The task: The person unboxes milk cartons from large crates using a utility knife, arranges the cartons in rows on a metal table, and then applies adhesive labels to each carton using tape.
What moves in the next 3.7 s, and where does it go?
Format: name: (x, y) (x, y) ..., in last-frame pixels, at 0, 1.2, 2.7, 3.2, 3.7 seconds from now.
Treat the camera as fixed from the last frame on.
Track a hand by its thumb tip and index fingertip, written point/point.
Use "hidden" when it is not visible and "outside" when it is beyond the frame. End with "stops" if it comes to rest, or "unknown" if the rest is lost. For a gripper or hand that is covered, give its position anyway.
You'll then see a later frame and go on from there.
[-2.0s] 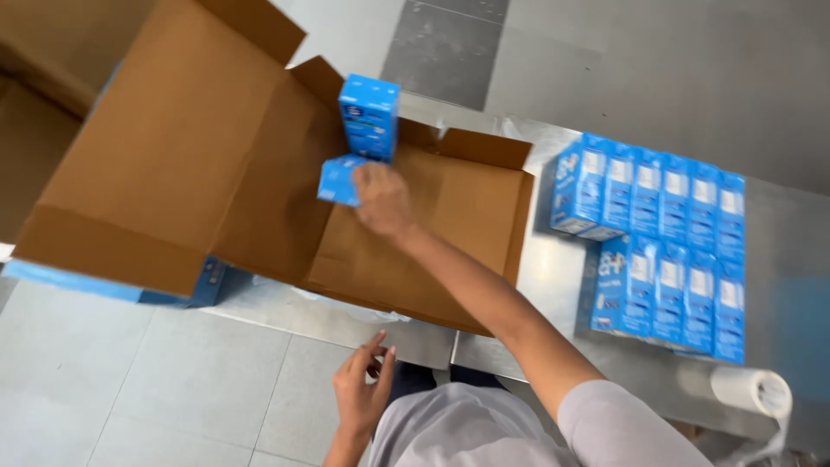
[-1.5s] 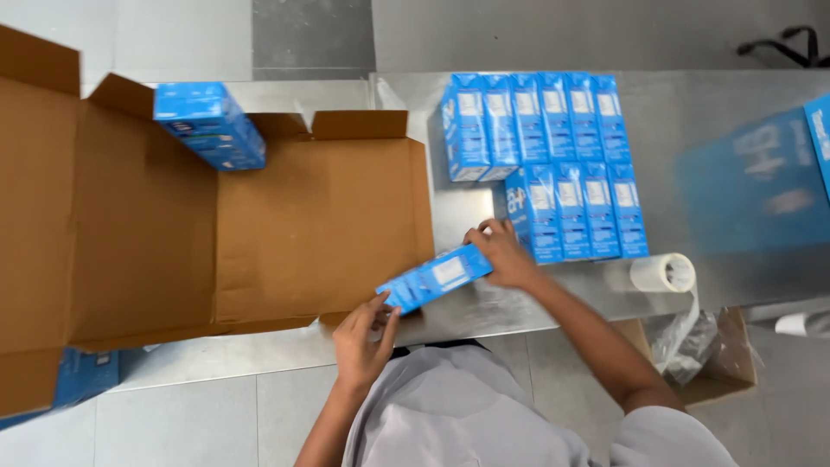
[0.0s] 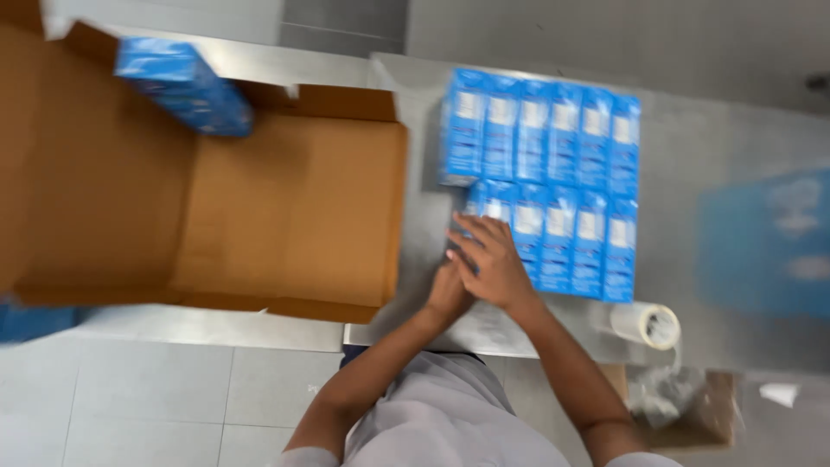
blue milk carton: (182, 86) (355, 333) (455, 227) (447, 213) (447, 213)
left hand: (478, 279)/(476, 255) (364, 361)/(327, 295) (469, 252)/(446, 219) (254, 297)/(226, 284) (169, 286)/(139, 285)
right hand: (449, 257)/(447, 231) (395, 322)/(371, 282) unknown

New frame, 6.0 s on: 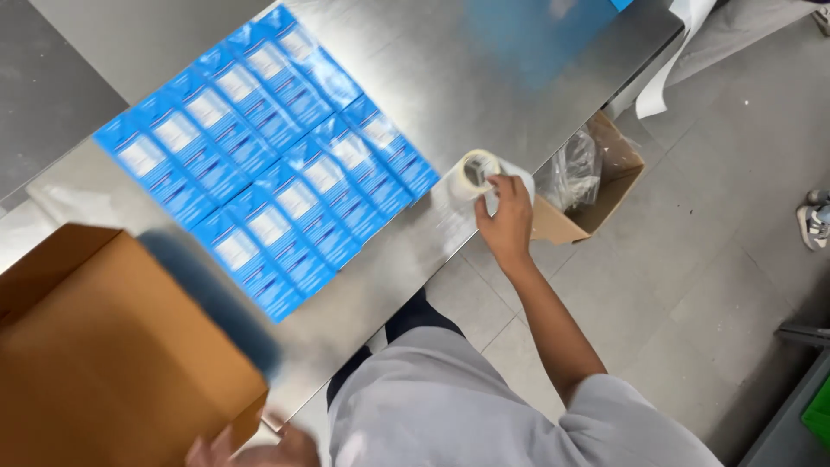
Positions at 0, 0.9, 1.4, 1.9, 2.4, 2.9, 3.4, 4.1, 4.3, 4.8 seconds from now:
white label roll: (476, 175) (469, 195) (470, 232) (476, 231) (516, 207) (513, 212) stops
white backing paper strip: (521, 182) (525, 223) (520, 128) (398, 114) (382, 127) (556, 61) (667, 193) (626, 176) (635, 179) (621, 188)
right hand: (473, 198)/(481, 182) (468, 235)/(474, 220) (479, 255)/(484, 242) (491, 263)/(499, 242) (509, 246)/(519, 226) (495, 233)/(506, 237) (536, 204)/(537, 177) (522, 180)/(524, 182) (523, 183)/(525, 187) (520, 173)/(525, 181)

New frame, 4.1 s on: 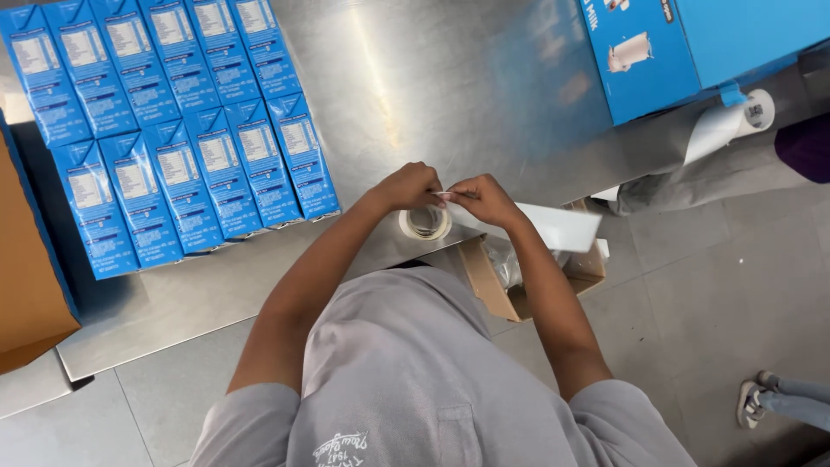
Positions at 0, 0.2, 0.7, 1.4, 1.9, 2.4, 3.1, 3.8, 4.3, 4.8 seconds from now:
white label roll: (424, 221) (424, 221) (424, 221) (433, 215) (443, 220) (436, 226) (434, 223) (417, 215) (408, 212) (405, 212)
white backing paper strip: (545, 226) (548, 231) (536, 235) (564, 203) (633, 242) (585, 248) (545, 248) stops
left hand: (443, 207)/(430, 197) (442, 208)/(427, 199) (447, 188)/(434, 191) (437, 191)/(416, 192) (442, 194)/(422, 200) (433, 199)/(420, 198) (411, 216)/(402, 219) (384, 145)/(386, 158) (385, 176)/(386, 172) (385, 178)/(388, 170)
right hand: (448, 195)/(452, 199) (446, 198)/(449, 203) (450, 188)/(454, 198) (573, 175)/(583, 186) (676, 232)/(666, 240) (628, 252)/(615, 243) (442, 217)/(441, 186) (413, 179)/(438, 145) (403, 165)/(420, 144) (396, 175)/(392, 165)

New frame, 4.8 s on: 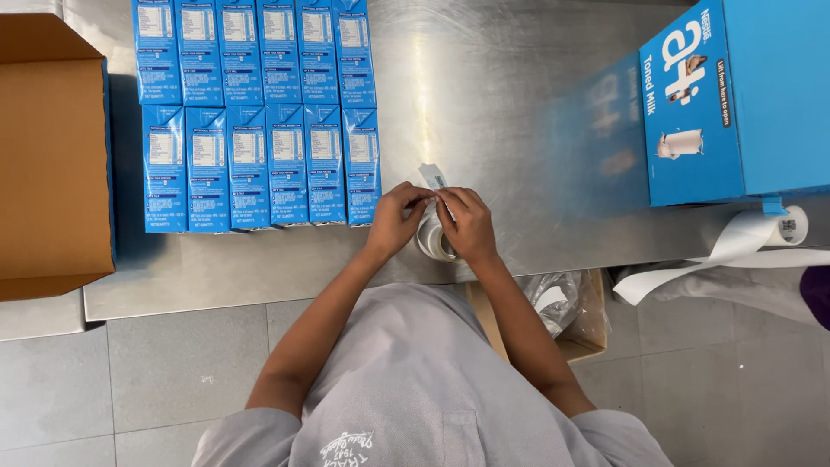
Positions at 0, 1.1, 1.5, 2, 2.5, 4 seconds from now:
white label roll: (438, 236) (426, 262) (426, 262) (426, 262) (426, 262) (429, 251)
white QR code label: (433, 179) (266, 207) (171, 222) (117, 213) (120, 214) (125, 202)
left hand: (427, 200)/(432, 193) (282, 206)/(291, 208) (188, 232)/(206, 237) (132, 234)/(153, 241) (134, 236)/(156, 244) (442, 212)/(441, 196)
right hand: (439, 200)/(438, 189) (317, 222)/(317, 207) (218, 197)/(223, 193) (162, 200)/(171, 194) (152, 195)/(173, 166) (491, 185)/(496, 181)

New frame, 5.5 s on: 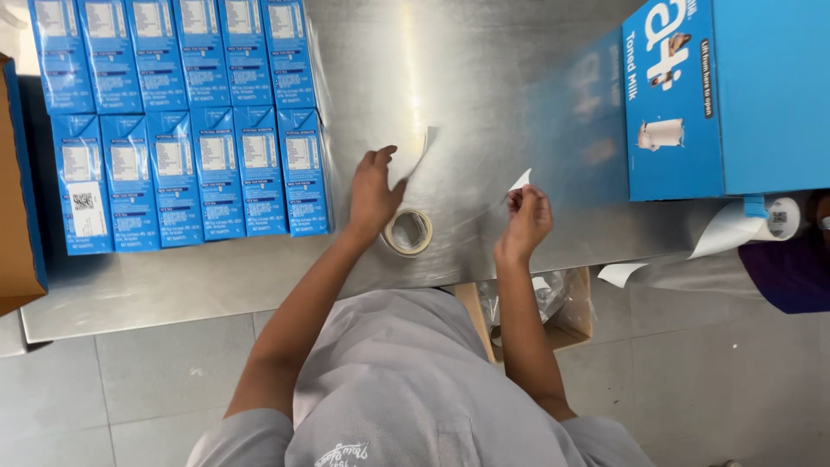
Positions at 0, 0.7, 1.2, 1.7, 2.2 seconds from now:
white QR code label: (521, 182) (240, 212) (171, 229) (166, 226) (169, 219)
left hand: (404, 174)/(398, 153) (228, 226)/(240, 225) (155, 249)/(174, 257) (148, 248)/(171, 253) (159, 265)/(190, 256)
right hand: (521, 186)/(518, 186) (273, 204)/(270, 204) (182, 209)/(193, 204) (169, 209)/(190, 196) (167, 242)/(186, 192)

